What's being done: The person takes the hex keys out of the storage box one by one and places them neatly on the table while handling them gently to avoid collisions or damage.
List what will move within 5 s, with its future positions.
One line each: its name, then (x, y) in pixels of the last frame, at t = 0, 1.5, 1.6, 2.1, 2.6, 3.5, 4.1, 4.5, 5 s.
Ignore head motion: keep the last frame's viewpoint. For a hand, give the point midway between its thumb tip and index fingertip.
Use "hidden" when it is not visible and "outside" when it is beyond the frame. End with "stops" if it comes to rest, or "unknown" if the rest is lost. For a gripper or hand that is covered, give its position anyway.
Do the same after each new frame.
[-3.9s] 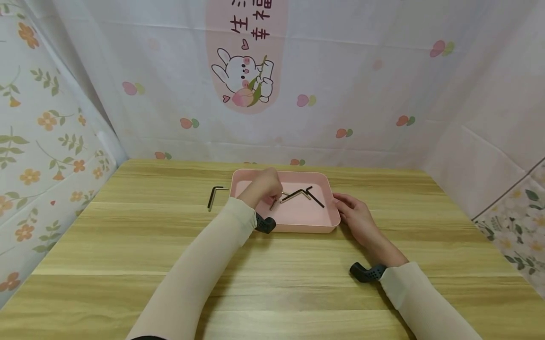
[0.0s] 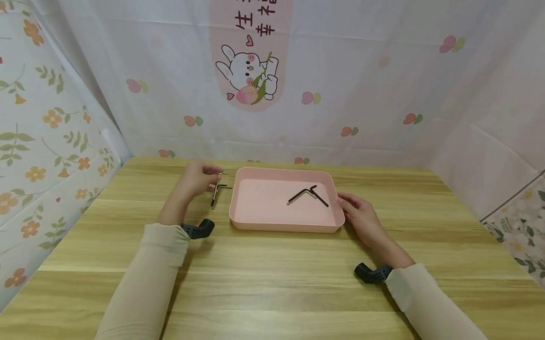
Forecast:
small silver hex key: (217, 182) (215, 191) stops
left hand: (223, 174) (220, 184) (220, 185) (223, 186) (218, 186) (225, 173) (248, 171) (262, 172) (283, 177)

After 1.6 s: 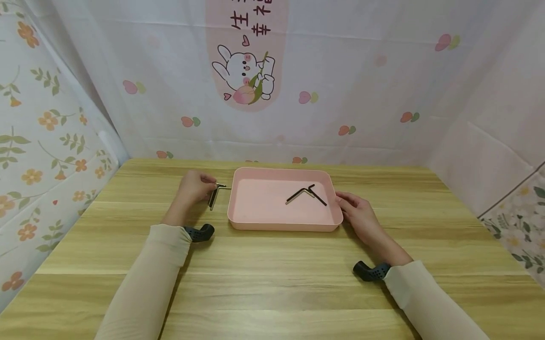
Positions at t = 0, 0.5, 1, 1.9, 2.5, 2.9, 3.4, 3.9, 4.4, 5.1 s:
left hand: (218, 185) (221, 187) (216, 187) (223, 173) (246, 171) (260, 172) (280, 177) (298, 179) (304, 190) (301, 194)

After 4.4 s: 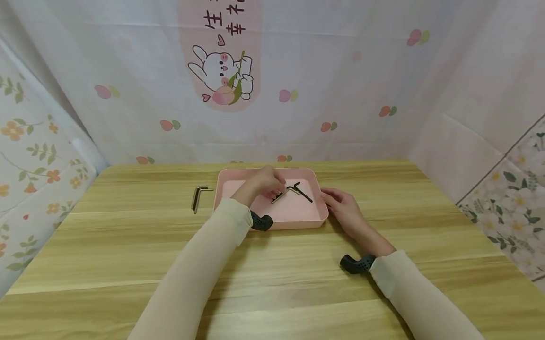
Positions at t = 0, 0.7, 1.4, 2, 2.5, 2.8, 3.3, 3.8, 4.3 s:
black hex key: (283, 191) (282, 191) (279, 188) (270, 182) (266, 182) (263, 181) (253, 177) (246, 171) (222, 166)
left hand: (289, 188) (286, 192) (279, 188) (270, 185) (271, 184) (270, 177) (260, 173) (252, 165) (228, 159)

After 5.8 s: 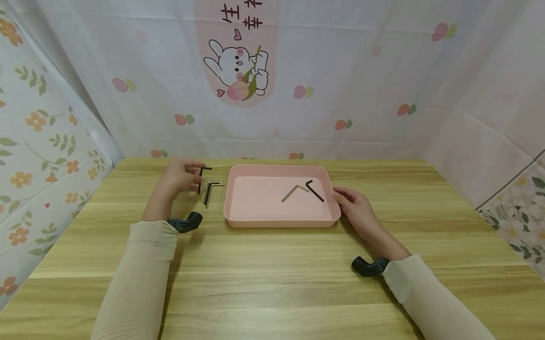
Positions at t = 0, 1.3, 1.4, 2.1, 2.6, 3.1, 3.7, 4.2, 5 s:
black hex key: (201, 177) (203, 185) (203, 185) (204, 188) stops
left hand: (206, 172) (207, 182) (207, 182) (207, 184) (209, 184) (210, 182) (218, 170) (241, 170) (272, 174)

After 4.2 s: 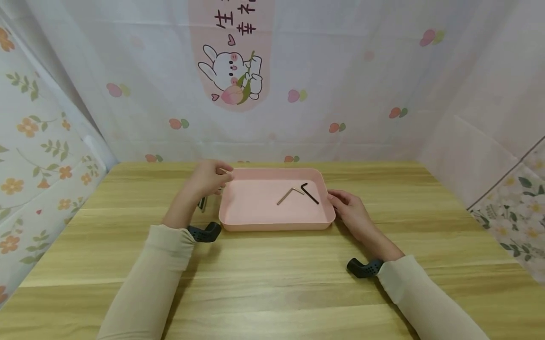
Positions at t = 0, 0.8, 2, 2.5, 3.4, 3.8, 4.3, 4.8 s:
left hand: (236, 173) (267, 176) (289, 190) (289, 190) (287, 191) (287, 189) (292, 185) (289, 182)

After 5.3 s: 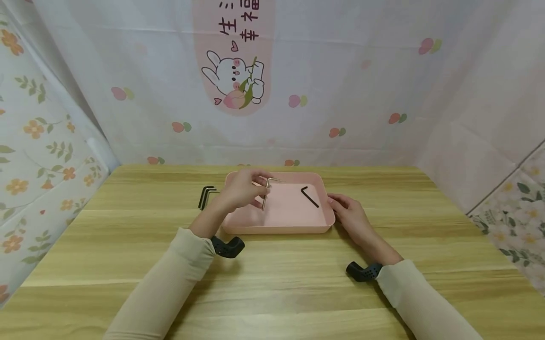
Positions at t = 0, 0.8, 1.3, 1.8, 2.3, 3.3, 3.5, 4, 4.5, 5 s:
long silver hex key: (267, 187) (225, 170) (206, 176) (201, 181) (199, 186) (199, 193) stops
left hand: (275, 184) (232, 164) (215, 171) (207, 176) (205, 179) (204, 187) stops

